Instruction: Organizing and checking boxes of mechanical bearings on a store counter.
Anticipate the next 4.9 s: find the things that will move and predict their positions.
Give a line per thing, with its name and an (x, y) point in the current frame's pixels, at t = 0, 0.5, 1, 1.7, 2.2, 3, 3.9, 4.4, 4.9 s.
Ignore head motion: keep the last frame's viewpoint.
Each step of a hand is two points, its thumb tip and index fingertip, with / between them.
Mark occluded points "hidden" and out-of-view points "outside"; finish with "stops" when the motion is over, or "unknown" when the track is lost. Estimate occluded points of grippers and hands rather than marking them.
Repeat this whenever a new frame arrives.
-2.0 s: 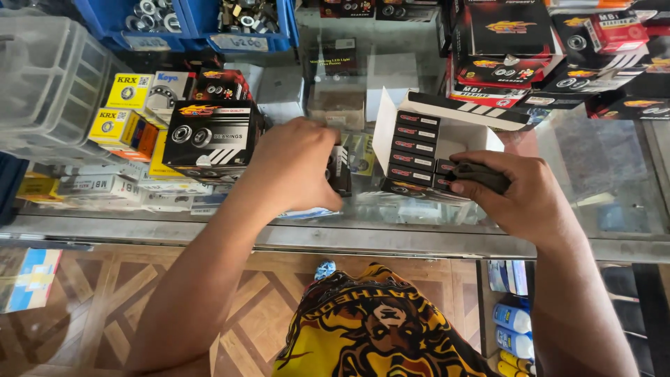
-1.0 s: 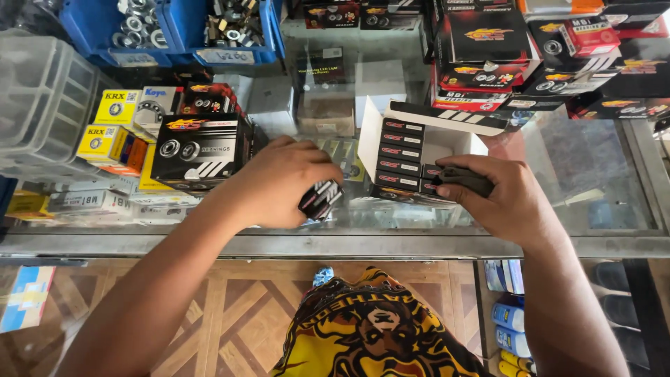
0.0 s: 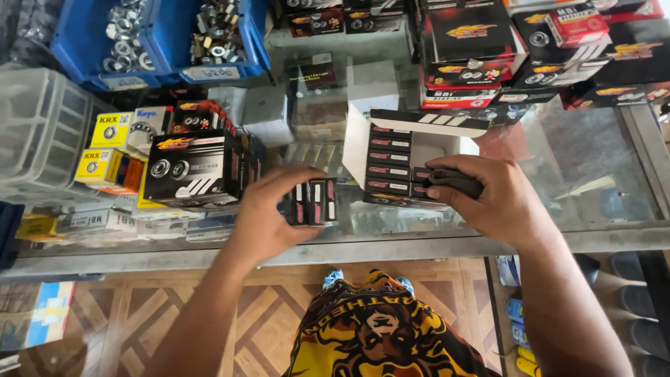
dark wiping cloth: (456, 182) (487, 209) (387, 249) (376, 252) (412, 226) (382, 244) (438, 186) (491, 207) (354, 269)
bunch of three small black bearing boxes: (312, 202) (313, 209) (336, 256) (325, 259) (346, 257) (332, 236) (297, 198) (293, 193) (293, 193)
small black bearing box: (422, 175) (422, 175) (422, 175) (422, 175) (422, 175) (422, 175) (428, 189) (432, 197) (408, 232)
left hand: (323, 226)/(323, 176) (338, 238)/(319, 182) (349, 270)/(338, 232) (332, 304)/(348, 235) (361, 293)/(349, 229) (350, 262)/(338, 203) (326, 205)/(298, 171) (347, 283)/(338, 246) (379, 299)/(383, 267)
right hand: (437, 197)/(434, 172) (442, 202)/(455, 173) (368, 282)/(356, 212) (353, 263)/(328, 273) (390, 237)/(384, 202) (359, 262)/(353, 195) (435, 212)/(422, 174) (439, 216)/(453, 187) (346, 280)/(342, 235)

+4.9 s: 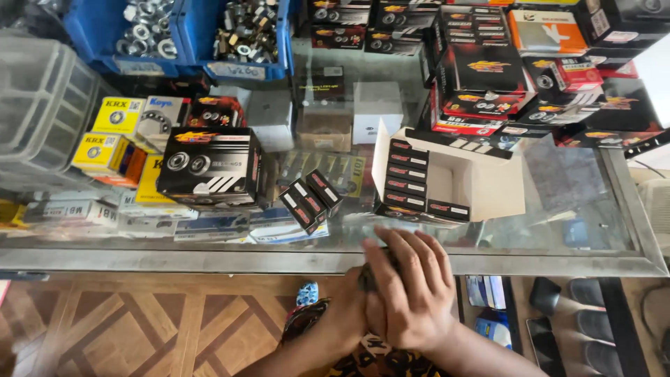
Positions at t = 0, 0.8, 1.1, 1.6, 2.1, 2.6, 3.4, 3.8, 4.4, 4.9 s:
dark wiping cloth: (375, 272) (425, 265) (428, 283) (469, 216) (465, 207) (398, 302) (472, 221) (464, 195) (456, 182) (447, 191)
small black bearing box: (428, 238) (388, 287) (389, 292) (284, 233) (278, 212) stops
small black bearing box: (448, 212) (448, 212) (448, 212) (448, 212) (447, 204) (367, 294) (340, 277) (250, 244) (264, 222) (258, 227)
left hand: (379, 306)/(384, 274) (404, 297)/(408, 266) (377, 291)/(387, 272) (264, 233)/(272, 231) (267, 230)/(263, 229) (349, 279)/(390, 247) (314, 288)/(332, 284) (280, 260)/(228, 226) (288, 241)/(242, 207) (281, 251)/(243, 240)
right hand: (365, 283)/(366, 238) (443, 247)/(413, 235) (412, 280)/(394, 265) (449, 224)/(454, 187) (457, 221)/(450, 200) (374, 316)/(372, 267) (437, 213)/(434, 198) (436, 200)/(449, 177) (436, 208)/(435, 159) (446, 211)/(400, 192)

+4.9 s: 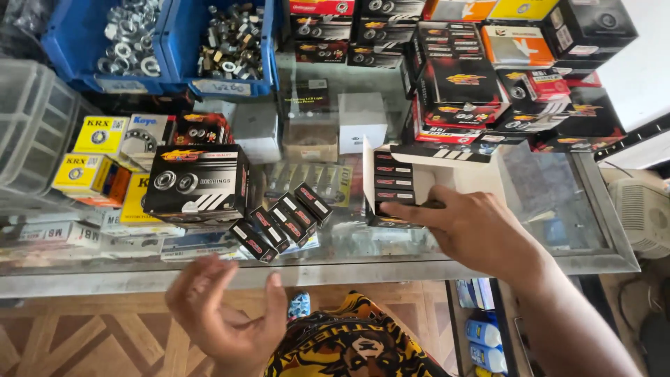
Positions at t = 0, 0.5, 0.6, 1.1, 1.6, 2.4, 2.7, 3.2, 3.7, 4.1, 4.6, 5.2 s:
dark wiping cloth: (432, 206) (472, 235) (470, 289) (367, 278) (350, 264) hidden hidden (311, 188) (359, 192) (399, 196) (451, 200) (414, 195)
bunch of three small black bearing boxes: (299, 213) (299, 213) (299, 213) (299, 213) (299, 213) (291, 211) (286, 200) (272, 183) (267, 181) (266, 186) (277, 177) (277, 177)
small black bearing box: (269, 229) (269, 229) (269, 229) (269, 229) (269, 229) (282, 232) (283, 221) (279, 210) (273, 206) stops
small black bearing box: (252, 241) (252, 241) (252, 241) (252, 241) (252, 241) (279, 245) (284, 233) (280, 224) (276, 220) stops
small black bearing box: (394, 210) (438, 215) (422, 250) (356, 303) (234, 303) (274, 261) (281, 246) (276, 242) (274, 238) stops
left hand: (270, 273)/(231, 265) (336, 309)/(333, 296) (341, 322)/(362, 290) (371, 314)/(364, 272) (256, 315)/(248, 276) (306, 261)/(255, 236) (317, 252)/(259, 225) (299, 250)/(249, 235) (295, 243)/(249, 231) (296, 246)/(250, 231) (317, 278)/(298, 273) (392, 258)/(394, 226)
right hand: (432, 226)/(387, 208) (452, 244)/(438, 210) (437, 275)/(444, 255) (342, 325)/(340, 270) (326, 265)/(332, 223) (312, 217)/(294, 179) (318, 204)/(284, 170) (337, 204)/(269, 157) (327, 225)/(256, 154) (309, 208)/(257, 158) (432, 212)/(442, 191) (414, 211)/(404, 175)

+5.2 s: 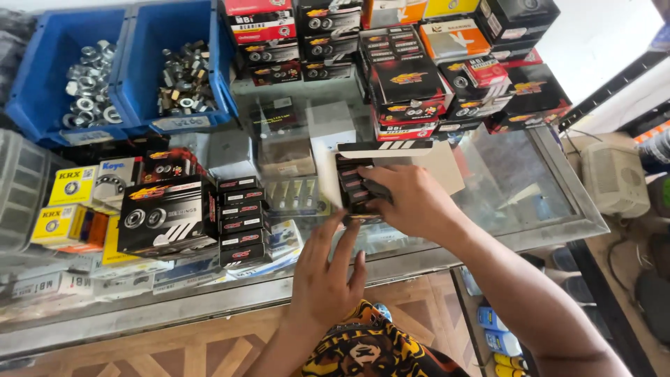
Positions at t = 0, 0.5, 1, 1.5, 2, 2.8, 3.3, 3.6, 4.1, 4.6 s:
dark wiping cloth: (377, 188) (406, 267) (471, 253) (534, 239) (497, 269) (509, 208) (508, 205) (508, 204) (512, 204) (514, 203)
small black bearing box: (358, 195) (361, 242) (396, 293) (429, 262) (481, 297) (292, 223) (297, 194) (281, 185) (283, 177) (282, 170)
left hand: (362, 253)/(356, 222) (330, 258)/(365, 228) (372, 262)/(402, 272) (396, 244)/(417, 234) (445, 276)/(444, 260) (333, 218)/(287, 202) (312, 210)/(292, 170) (304, 204)/(275, 179) (296, 201)/(288, 170) (271, 191)/(275, 157)
right hand: (380, 204)/(364, 172) (381, 250)/(377, 234) (398, 251)/(395, 238) (542, 260)/(526, 210) (469, 311)/(476, 257) (498, 198)/(504, 198) (500, 198)/(505, 195) stops

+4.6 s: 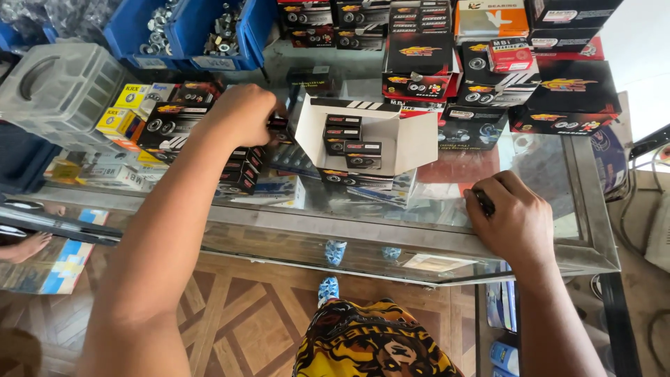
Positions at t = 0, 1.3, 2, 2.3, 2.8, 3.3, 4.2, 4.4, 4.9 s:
dark wiping cloth: (484, 202) (451, 250) (489, 224) (502, 215) (506, 215) (497, 214) (482, 218) (483, 223) (511, 211)
small black bearing box: (363, 155) (420, 250) (363, 273) (254, 198) (279, 146) (283, 142) (274, 147) stops
small black bearing box: (341, 138) (341, 138) (341, 138) (341, 138) (341, 138) (341, 138) (354, 144) (354, 146) (351, 160)
left hand: (266, 142)/(278, 114) (420, 246)/(410, 235) (386, 284)/(376, 259) (275, 214)/(272, 192) (274, 161)/(281, 144) (272, 142)/(282, 129) (342, 135)/(353, 124) (338, 151)/(347, 141) (342, 176)/(339, 155)
right hand: (474, 195)/(479, 193) (460, 229)/(446, 217) (516, 196)/(505, 188) (487, 207)/(490, 194) (490, 208)/(493, 195) (486, 205)/(489, 193) (473, 206)/(480, 191) (478, 212)/(482, 200) (490, 223)/(516, 188)

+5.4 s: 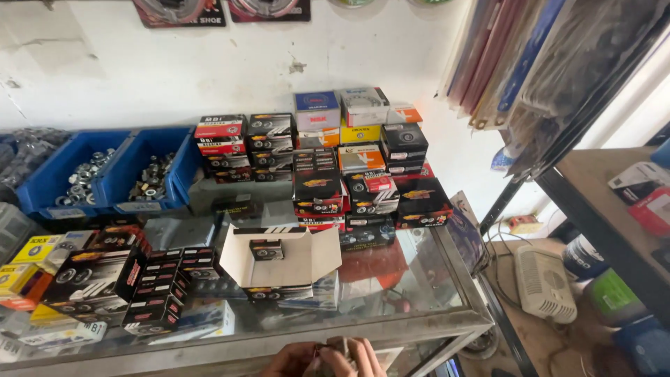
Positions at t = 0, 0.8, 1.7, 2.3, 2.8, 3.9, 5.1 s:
dark wiping cloth: (340, 351) (381, 356) (416, 288) (419, 293) (417, 298) (374, 319) (392, 316)
small black bearing box: (317, 361) (356, 362) (199, 292) (197, 295) stops
small black bearing box: (267, 250) (267, 250) (267, 250) (267, 250) (267, 249) (297, 282) (355, 328)
left hand: (313, 364)/(317, 352) (346, 372)/(340, 358) (196, 299)/(200, 286) (218, 286)/(216, 288) (262, 259)/(269, 250) (293, 278)/(290, 255) (350, 324)/(350, 303)
right hand: (318, 354)/(320, 345) (346, 374)/(373, 367) (400, 282)/(410, 288) (405, 287)/(413, 290) (403, 290)/(410, 290) (369, 314)/(364, 296) (369, 318)/(362, 308)

